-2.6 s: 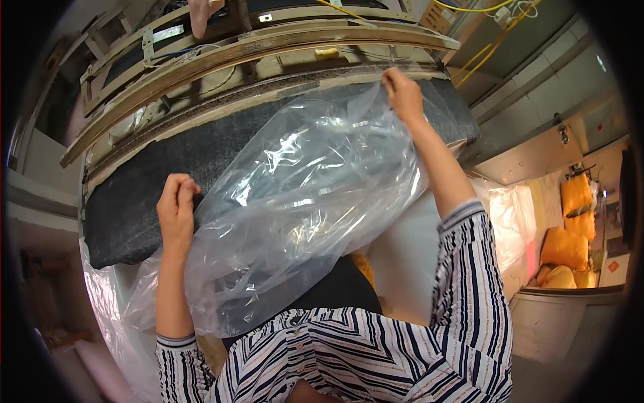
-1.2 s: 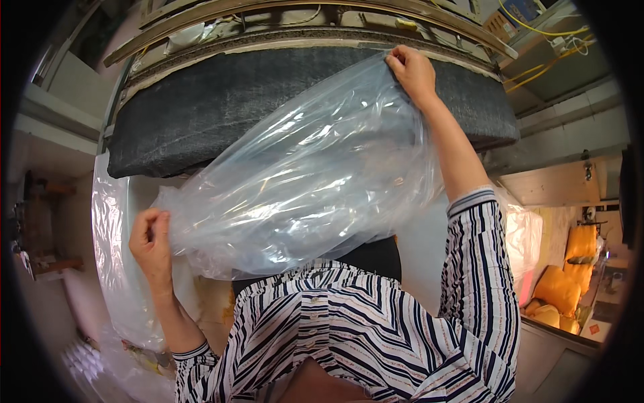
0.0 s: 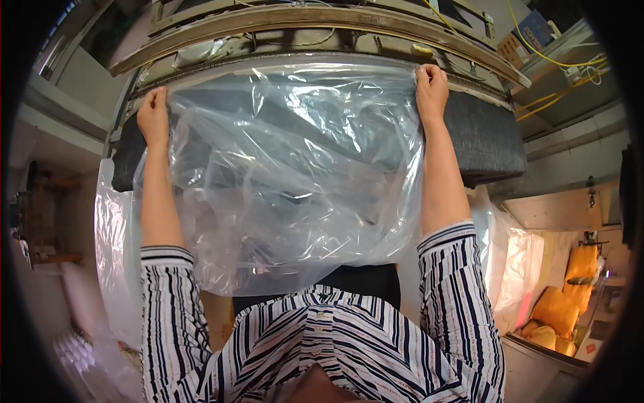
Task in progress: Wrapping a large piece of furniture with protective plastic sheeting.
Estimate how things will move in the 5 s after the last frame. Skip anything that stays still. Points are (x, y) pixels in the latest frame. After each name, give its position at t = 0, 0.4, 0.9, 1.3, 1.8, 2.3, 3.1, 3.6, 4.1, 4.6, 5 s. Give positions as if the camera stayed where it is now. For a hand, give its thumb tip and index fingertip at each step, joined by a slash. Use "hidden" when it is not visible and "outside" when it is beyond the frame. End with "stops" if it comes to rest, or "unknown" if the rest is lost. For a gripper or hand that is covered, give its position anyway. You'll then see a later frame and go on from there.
clear plastic sheet: (292, 176) (297, 174) (296, 174) (294, 176) (308, 184) (291, 214) (265, 212) (232, 195) (370, 167) (350, 172) (290, 171)
left hand: (161, 90)/(161, 91) (170, 77)/(167, 81) (162, 85)/(155, 97) (156, 89)/(152, 94) (230, 86)/(233, 60) (372, 135)/(383, 125) (308, 193)/(315, 184) (38, 264)/(37, 258) (167, 153)/(165, 151) (98, 145)/(99, 148) (127, 105)/(126, 109)
right hand: (422, 68)/(422, 69) (426, 67)/(430, 71) (439, 71)/(450, 80) (435, 77)/(446, 88) (427, 120)/(426, 121) (406, 162)/(389, 155) (383, 172)/(349, 160) (445, 183)/(440, 177) (555, 139)/(565, 123) (512, 129)/(516, 124) (508, 121)/(514, 114)

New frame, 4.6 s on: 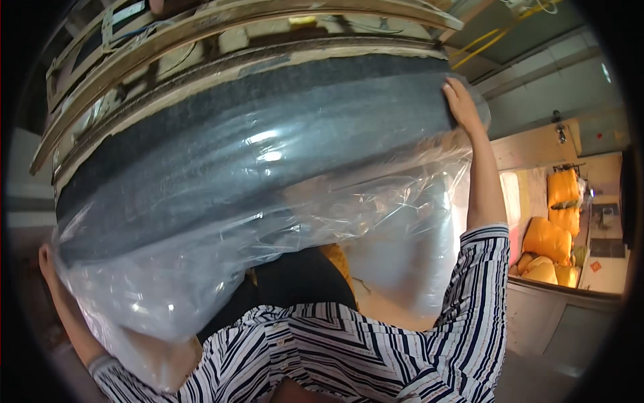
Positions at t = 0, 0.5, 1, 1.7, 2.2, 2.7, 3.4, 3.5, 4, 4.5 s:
clear plastic sheet: (262, 201) (207, 215) (238, 175) (246, 159) (300, 217) (266, 183) (266, 209) (267, 206) (241, 208) (203, 195)
left hand: (49, 248)/(51, 249) (54, 201)/(56, 203) (63, 166)/(68, 162) (57, 177)/(57, 177) (62, 172)/(60, 171) (47, 214)/(46, 216) (39, 229)/(39, 230) (43, 228)/(44, 229) (33, 284)/(30, 278) (62, 179)/(62, 179)
right hand: (448, 83)/(451, 74) (442, 71)/(448, 61) (249, 263)/(242, 238) (324, 251)/(348, 218) (559, 185)/(561, 175) (430, 107)/(453, 84) (416, 107)/(417, 108) (412, 106)/(413, 106) (385, 78)/(386, 75) (433, 68)/(435, 67)

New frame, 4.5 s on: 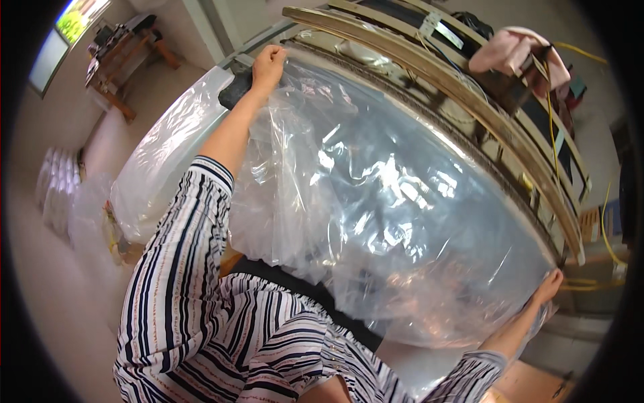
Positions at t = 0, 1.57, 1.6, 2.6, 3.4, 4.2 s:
clear plastic sheet: (372, 201) (412, 221) (423, 223) (428, 255) (416, 277) (395, 221)
left hand: (284, 51)/(281, 52) (256, 45)/(256, 47) (233, 43)/(234, 43) (422, 154)/(419, 145) (287, 182)/(291, 180) (340, 78)/(337, 76)
right hand: (556, 271)/(557, 271) (577, 282)/(573, 278) (579, 281)/(575, 279) (550, 285)/(550, 283) (524, 243)/(523, 249) (537, 222)/(537, 223)

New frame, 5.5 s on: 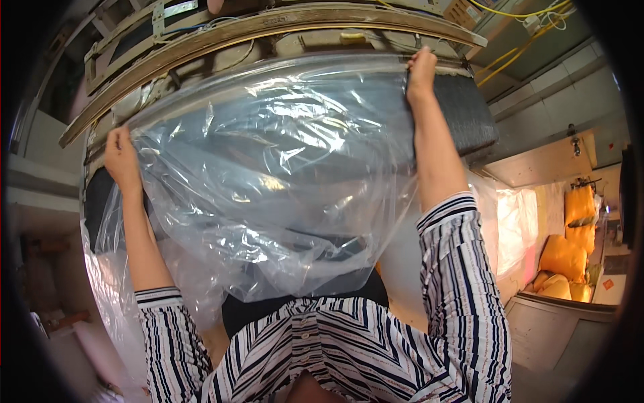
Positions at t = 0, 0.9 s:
clear plastic sheet: (277, 181) (260, 198)
left hand: (123, 128)/(124, 130) (173, 231)/(174, 232)
right hand: (426, 49)/(418, 54) (441, 82)/(439, 81)

